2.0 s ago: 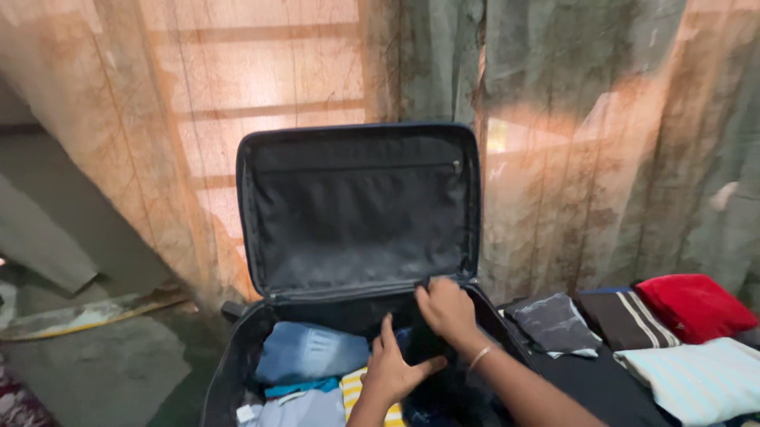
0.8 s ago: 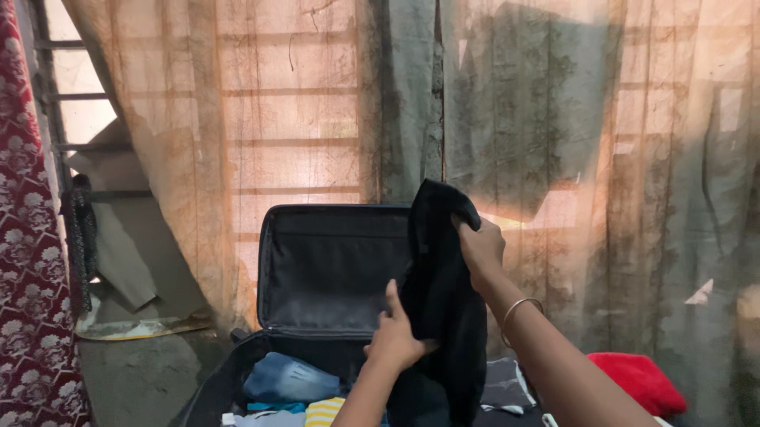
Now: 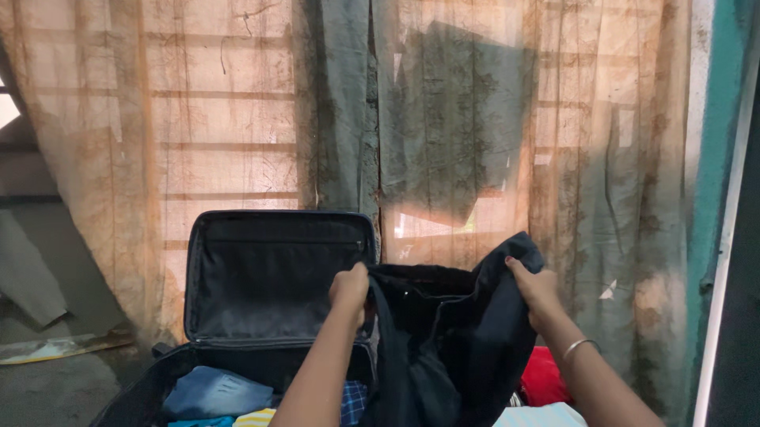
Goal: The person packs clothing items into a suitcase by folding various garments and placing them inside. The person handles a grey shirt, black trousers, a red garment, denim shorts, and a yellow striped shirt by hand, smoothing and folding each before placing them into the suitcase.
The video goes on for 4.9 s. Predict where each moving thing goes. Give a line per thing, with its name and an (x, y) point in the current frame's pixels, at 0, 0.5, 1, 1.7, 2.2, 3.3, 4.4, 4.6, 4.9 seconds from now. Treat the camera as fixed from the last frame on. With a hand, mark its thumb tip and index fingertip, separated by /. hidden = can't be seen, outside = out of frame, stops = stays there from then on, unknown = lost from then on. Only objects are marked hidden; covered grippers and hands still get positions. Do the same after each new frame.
black trousers: (451, 350) (369, 344) (332, 332) (253, 360) (233, 368) (321, 369) (365, 302) (379, 303) (378, 303)
left hand: (362, 272)/(362, 282) (350, 228)/(360, 254) (256, 215)/(271, 222) (172, 260)/(190, 261) (137, 278)/(161, 280) (317, 306)/(318, 285) (292, 262)/(281, 257) (298, 281)/(289, 272) (296, 297)/(282, 294)
right hand: (511, 260)/(512, 268) (359, 263)/(363, 252) (353, 333)/(359, 324) (321, 364)/(278, 362) outside/(307, 412) (332, 272)/(334, 275) (463, 273)/(458, 262) (466, 260)/(462, 248) (451, 243)/(452, 238)

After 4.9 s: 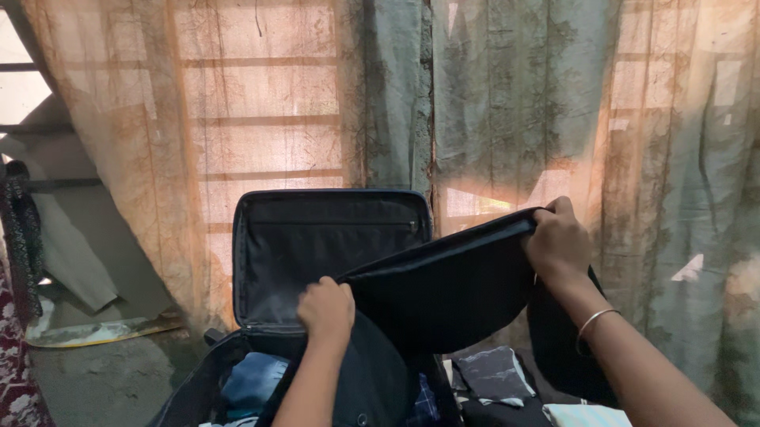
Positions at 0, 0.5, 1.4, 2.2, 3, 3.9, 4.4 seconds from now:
black trousers: (439, 297) (404, 294) (574, 332) (536, 340) (489, 328) (558, 332) (566, 334)
left hand: (345, 285)/(329, 280) (331, 221)/(359, 206) (457, 230)/(492, 232) (485, 241)/(444, 208) (431, 230)/(402, 208) (493, 259)/(467, 197) (508, 231)/(472, 203)
right hand: (532, 228)/(533, 222) (495, 339)/(489, 354) (640, 199)/(629, 199) (568, 262)/(556, 277) (565, 240)/(560, 245) (632, 255)/(659, 194) (655, 228)/(644, 219)

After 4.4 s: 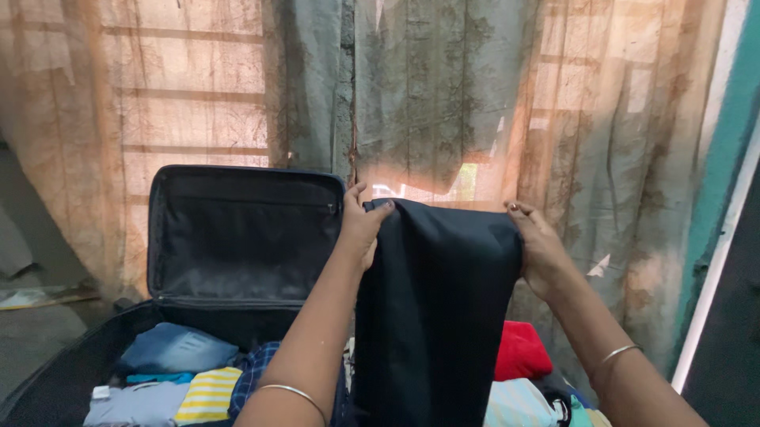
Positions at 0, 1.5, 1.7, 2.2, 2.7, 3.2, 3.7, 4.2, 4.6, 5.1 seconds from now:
black trousers: (433, 311) (427, 331) (425, 325) (425, 319) (463, 300) (448, 309) (454, 312) (460, 311) (458, 296) (476, 301)
left hand: (395, 216)/(368, 189) (383, 231)/(329, 204) (370, 231)/(320, 198) (362, 231)/(325, 200) (384, 232)/(353, 205) (385, 227)/(361, 179) (383, 238)/(368, 196) (399, 222)/(387, 208) (404, 196)/(395, 191) (455, 202)/(459, 213)
right hand: (509, 217)/(507, 208) (432, 307)/(437, 325) (514, 253)/(501, 266) (478, 238)/(467, 236) (492, 206)/(493, 188) (487, 221)/(496, 205) (488, 245)/(506, 199) (521, 227)/(542, 224) (526, 242)/(550, 201) (486, 248)/(501, 226)

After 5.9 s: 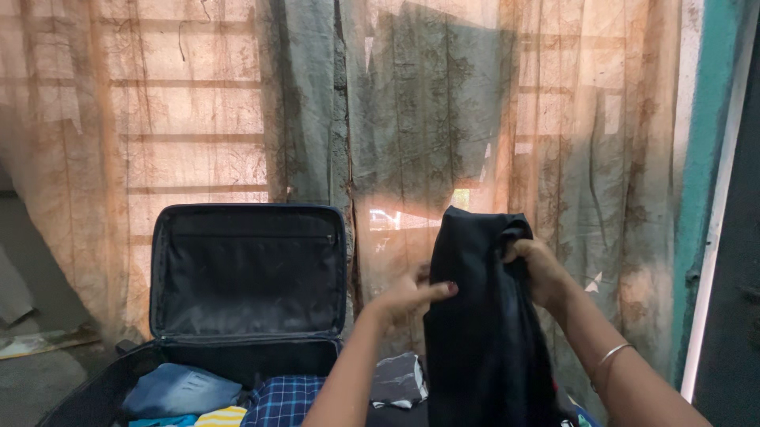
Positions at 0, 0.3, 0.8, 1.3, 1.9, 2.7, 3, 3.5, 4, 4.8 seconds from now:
black trousers: (484, 323) (488, 332) (434, 336) (438, 340) (406, 337) (405, 344) (410, 359) (403, 361) (412, 354) (403, 354)
left hand: (452, 286)/(428, 259) (457, 280)/(448, 268) (408, 268)/(403, 266) (404, 273)/(411, 273) (371, 256)/(375, 258) (345, 262)/(374, 286) (392, 319)/(393, 326) (366, 305)/(353, 304) (368, 287)/(363, 283) (365, 280)/(357, 290)
right hand: (509, 257)/(501, 245) (517, 248)/(500, 251) (467, 290)/(460, 294) (452, 274)/(464, 277) (442, 295)/(431, 303) (425, 290)/(411, 307) (434, 279)/(416, 294) (424, 313)/(425, 307) (430, 277)/(431, 276) (516, 258)/(489, 288)

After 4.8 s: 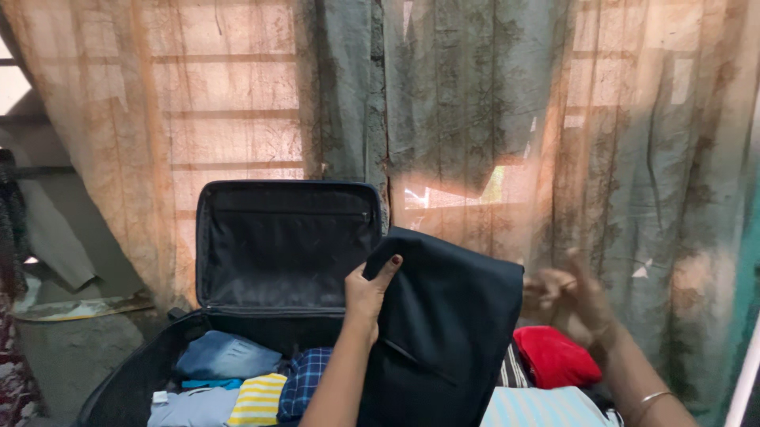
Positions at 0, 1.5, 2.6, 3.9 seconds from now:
black trousers: (439, 332) (436, 312) (426, 306) (445, 299)
left hand: (403, 257)/(394, 266) (348, 295)/(395, 277) (392, 286)/(415, 291) (367, 283)/(382, 294)
right hand: (567, 240)/(533, 271) (466, 274)/(462, 279) (488, 271)/(467, 288) (497, 297)/(489, 274)

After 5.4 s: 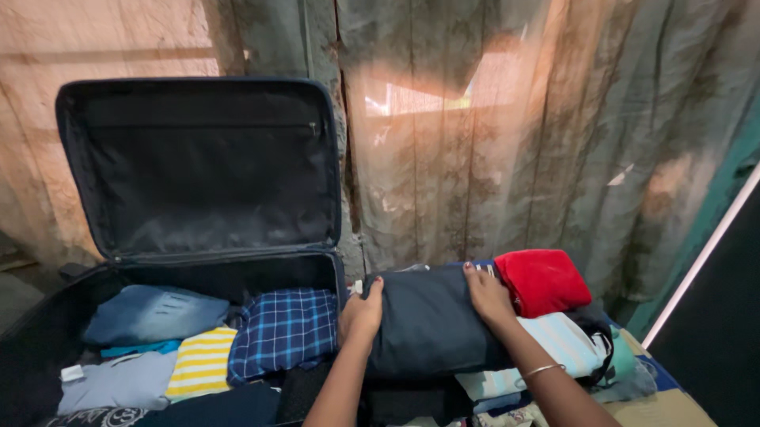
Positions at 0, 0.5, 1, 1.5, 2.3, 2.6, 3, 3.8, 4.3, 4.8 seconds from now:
black trousers: (427, 323) (421, 339) (419, 358) (420, 362) (427, 352) (418, 340) stops
yellow striped shirt: (202, 363) (202, 363) (202, 363) (202, 363) (202, 363) (202, 363) (202, 363) (202, 363) (202, 363) (167, 383)
left hand: (379, 279)/(360, 296) (384, 298)/(362, 270) (406, 314)/(392, 295) (404, 317)/(390, 295) (403, 312)/(388, 291) (349, 260)/(342, 252) (231, 268)/(229, 272) (179, 377)/(176, 361) (173, 357)/(168, 346) (164, 326)/(87, 276)
right hand: (470, 268)/(472, 280) (445, 296)/(458, 292) (417, 307)/(423, 289) (418, 322)/(437, 294) (424, 302)/(435, 288) (390, 255)/(389, 259) (283, 263)/(281, 272) (215, 345)/(220, 336) (212, 332)/(211, 328) (180, 256)/(190, 260)

